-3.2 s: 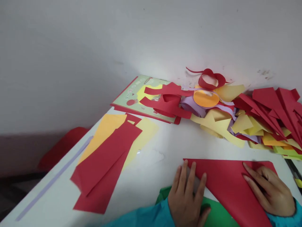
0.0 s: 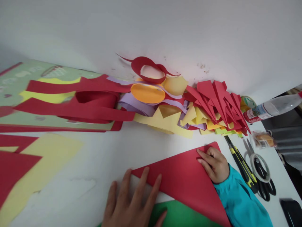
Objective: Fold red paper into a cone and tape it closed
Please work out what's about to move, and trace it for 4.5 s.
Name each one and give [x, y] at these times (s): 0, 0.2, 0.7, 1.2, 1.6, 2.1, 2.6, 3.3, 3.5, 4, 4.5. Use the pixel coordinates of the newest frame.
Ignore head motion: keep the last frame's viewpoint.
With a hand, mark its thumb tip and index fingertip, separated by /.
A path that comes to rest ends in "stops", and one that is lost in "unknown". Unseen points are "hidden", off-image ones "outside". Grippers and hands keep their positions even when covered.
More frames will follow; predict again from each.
right hand: [201, 160]/[197, 148] [201, 160]/[197, 148] [202, 160]/[197, 149] [203, 159]/[197, 149] [203, 160]/[196, 152] [203, 161]/[196, 153] [202, 158]/[196, 152] [205, 161]/[199, 151] [206, 163]/[199, 153] [202, 164]/[197, 157] [202, 162]/[197, 158]

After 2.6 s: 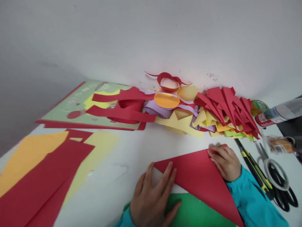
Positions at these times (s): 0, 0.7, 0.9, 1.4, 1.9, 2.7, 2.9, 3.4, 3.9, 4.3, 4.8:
folded red paper sheet: [201, 180] [202, 177] [203, 178] [202, 177] [203, 178] [210, 179] [210, 179] [209, 178] [204, 175] stops
left hand: [174, 196]/[177, 171] [178, 197]/[177, 171] [177, 198]/[177, 171] [178, 199]/[177, 171] [178, 200]/[177, 171] [186, 212]/[180, 171] [185, 216]/[181, 173] [183, 210]/[166, 166] [178, 195]/[161, 164] [170, 195]/[160, 165] [185, 206]/[177, 168]
right hand: [213, 158]/[207, 152] [216, 160]/[210, 150] [217, 162]/[209, 153] [213, 163]/[208, 156] [213, 161]/[207, 157] [209, 169]/[210, 158] [210, 171]/[209, 158] [211, 171]/[207, 157] [211, 173]/[209, 159] [208, 173]/[209, 160] [207, 175]/[209, 162]

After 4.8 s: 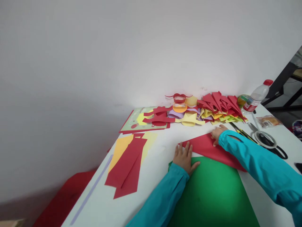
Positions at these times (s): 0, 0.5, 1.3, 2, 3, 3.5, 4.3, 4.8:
left hand: [200, 162]/[192, 145] [199, 167]/[191, 146] [206, 176]/[199, 153] [197, 168]/[192, 149] [197, 170]/[193, 149] [198, 170]/[193, 150] [205, 179]/[201, 154] [213, 181]/[209, 155]

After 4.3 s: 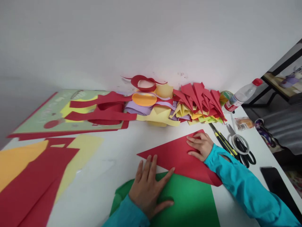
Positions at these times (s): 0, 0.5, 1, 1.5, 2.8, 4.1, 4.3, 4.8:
folded red paper sheet: [182, 158] [182, 157] [183, 156] [184, 156] [186, 157] [174, 146] stops
left hand: [172, 203]/[171, 167] [182, 207]/[181, 170] [185, 201]/[187, 174] [190, 213]/[195, 180] outside/[214, 190] [196, 204]/[191, 170] [196, 200]/[188, 168] [176, 182]/[163, 161]
right hand: [188, 153]/[185, 142] [189, 150]/[186, 142] [189, 150]/[185, 142] [188, 150]/[185, 142] [188, 150]/[185, 143] [192, 181]/[190, 174] [191, 178]/[189, 177] [191, 178]/[188, 180]

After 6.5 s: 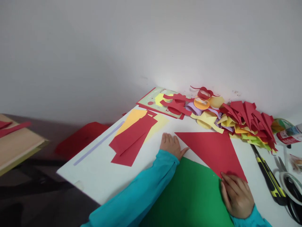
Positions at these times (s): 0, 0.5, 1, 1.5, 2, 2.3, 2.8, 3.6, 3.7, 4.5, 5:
left hand: [189, 147]/[177, 135] [215, 194]/[214, 169] [204, 172]/[203, 157] [196, 159]/[190, 146] [189, 149]/[177, 137] [185, 146]/[174, 135] [215, 183]/[213, 163] [198, 162]/[196, 153] [189, 152]/[188, 147] [175, 140]/[173, 136] [174, 140]/[171, 135]
right hand: [223, 183]/[220, 181] [221, 181]/[219, 173] [225, 180]/[222, 179] [229, 184]/[225, 183] [228, 186]/[224, 183] [228, 185]/[224, 183] [229, 184]/[224, 181] [229, 184]/[224, 181] [229, 185]/[224, 182] [229, 184]/[224, 181] [233, 187]/[229, 186]

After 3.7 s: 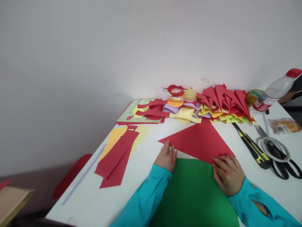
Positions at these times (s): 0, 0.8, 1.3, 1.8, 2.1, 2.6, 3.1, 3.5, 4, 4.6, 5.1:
folded red paper sheet: [199, 140] [198, 140] [198, 140] [198, 140] [198, 139] [198, 139] [199, 138] [199, 139] [202, 141] [193, 140] [189, 139]
left hand: [175, 151]/[174, 146] [160, 144]/[159, 141] [159, 144]/[156, 141] [200, 175]/[200, 162] [199, 172]/[198, 161] [206, 174]/[208, 161] [217, 182]/[212, 162] [186, 154]/[188, 150] [193, 158]/[195, 155] [184, 155]/[187, 154] [178, 152]/[182, 150]
right hand: [214, 168]/[210, 167] [214, 167]/[210, 167] [219, 169]/[216, 169] [217, 167]/[214, 164] [217, 167]/[214, 165] [217, 166]/[214, 164] [215, 168]/[212, 164] [216, 166]/[213, 162] [198, 157]/[195, 155] [203, 158]/[202, 159] [220, 161]/[217, 157]

